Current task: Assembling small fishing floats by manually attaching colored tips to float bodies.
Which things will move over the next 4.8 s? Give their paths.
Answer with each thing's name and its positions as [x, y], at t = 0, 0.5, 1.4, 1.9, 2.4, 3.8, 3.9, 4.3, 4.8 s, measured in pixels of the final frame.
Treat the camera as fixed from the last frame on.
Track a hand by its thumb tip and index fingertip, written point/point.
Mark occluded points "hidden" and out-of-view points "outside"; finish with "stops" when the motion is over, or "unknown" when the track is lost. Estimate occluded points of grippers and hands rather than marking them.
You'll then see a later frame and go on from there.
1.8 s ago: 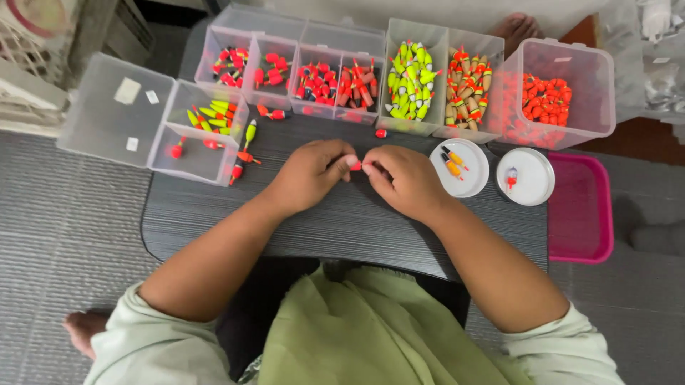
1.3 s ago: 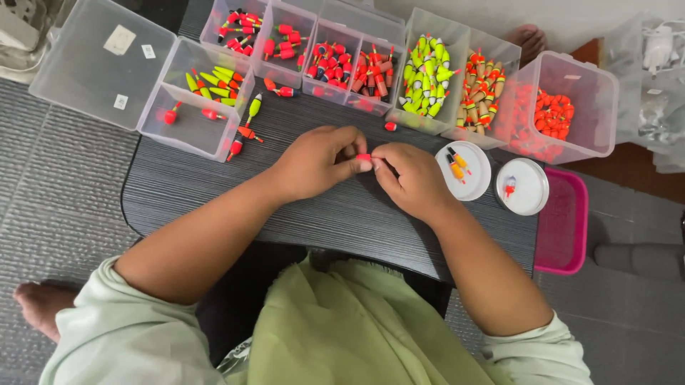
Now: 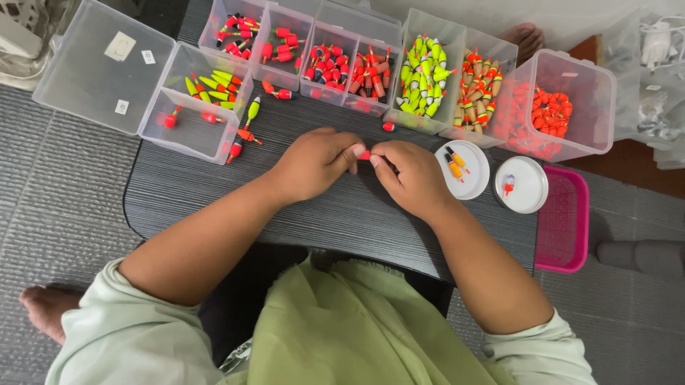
red fishing float: [364, 155] [362, 156] [268, 45] stops
red and black fishing float: [284, 94] [284, 94] hidden hidden [370, 154] stops
left hand: [359, 145]/[360, 158] [361, 158]/[362, 152] [284, 90]/[279, 43] [298, 114]/[296, 101] [357, 156]/[358, 144] [358, 154]/[358, 154] stops

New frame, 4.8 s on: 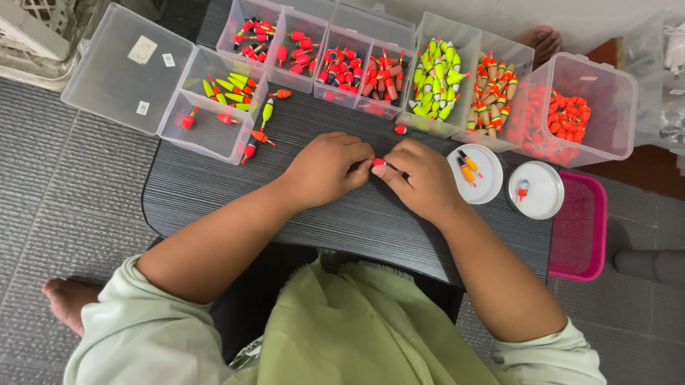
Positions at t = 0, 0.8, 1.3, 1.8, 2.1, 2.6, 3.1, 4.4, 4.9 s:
red and black fishing float: [380, 163] [380, 161] [339, 85] hidden hidden hidden hidden hidden hidden
orange fishing float: [283, 94] [283, 94] [283, 94] [283, 94] [300, 108] [331, 133] [363, 159] hidden hidden
left hand: [371, 159]/[371, 159] [371, 159]/[373, 159] [331, 104]/[347, 102] [319, 127]/[307, 107] [296, 136]/[295, 104] [301, 123]/[306, 103] [363, 166]/[374, 148] [371, 160]/[373, 165] [370, 162]/[372, 165]

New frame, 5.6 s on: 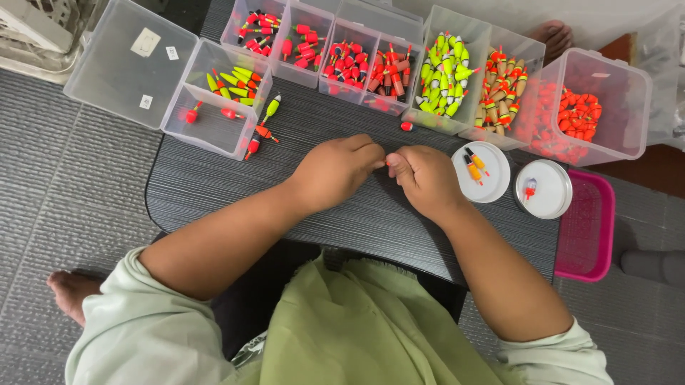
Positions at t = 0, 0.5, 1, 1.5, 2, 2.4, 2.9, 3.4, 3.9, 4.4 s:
neon yellow fishing float: [273, 106] [273, 106] [325, 138] [378, 171] [386, 162] [390, 157] stops
left hand: [380, 161]/[379, 159] [348, 138]/[334, 105] [342, 139]/[322, 100] [354, 170]/[389, 138] [367, 153]/[374, 142] [369, 152]/[366, 155] [366, 150]/[365, 151] [368, 152]/[371, 149] stops
right hand: [391, 152]/[393, 174] [535, 122]/[505, 123] [505, 121]/[495, 98] [382, 178]/[392, 144] [384, 169]/[385, 160] [391, 159]/[390, 153] [390, 159]/[394, 148] [387, 161]/[394, 148] [389, 160]/[393, 155] [390, 158]/[394, 153]

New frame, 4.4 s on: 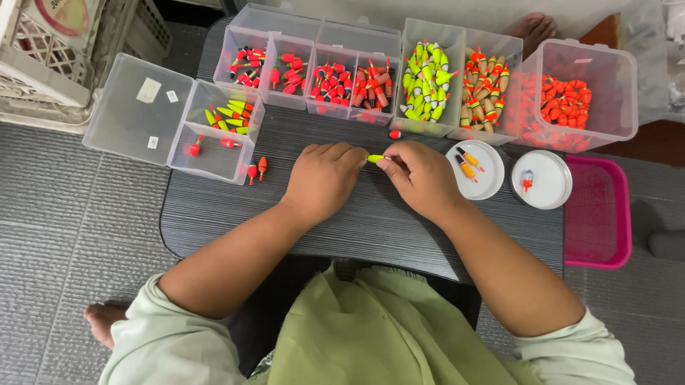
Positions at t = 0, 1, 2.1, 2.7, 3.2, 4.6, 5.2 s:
orange fishing float with stripe: [262, 165] hidden hidden [364, 200] [398, 168] [399, 160] [396, 158]
red fishing float with dark end: [253, 171] hidden [337, 168] [348, 173] hidden hidden hidden
left hand: [362, 160]/[361, 157] [302, 191]/[283, 163] [354, 197]/[371, 184] [353, 205]/[349, 202] [379, 170]/[383, 165] [378, 161]/[387, 156] [380, 166]/[387, 146]
right hand: [382, 160]/[386, 155] [422, 132]/[408, 120] [380, 187]/[372, 179] [366, 205]/[365, 196] [392, 173]/[395, 161] [394, 172]/[396, 153] [399, 169]/[400, 157]

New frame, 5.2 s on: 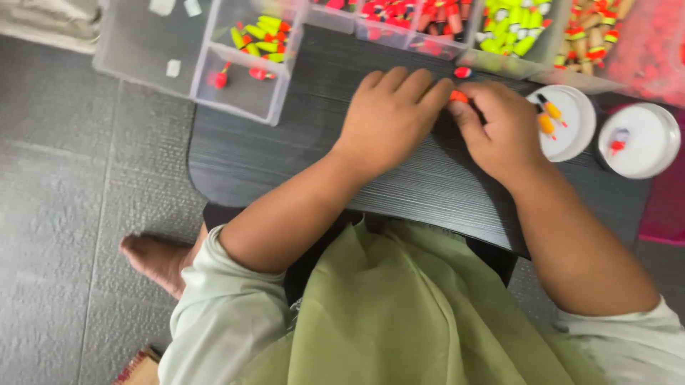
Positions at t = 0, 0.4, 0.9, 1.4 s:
left hand: [432, 105]/[446, 78] [398, 103]/[374, 89] [441, 100]/[428, 90] [447, 96]/[450, 91]
right hand: [454, 108]/[458, 93] [668, 43]/outside [449, 115]/[453, 87] [468, 98]/[459, 106]

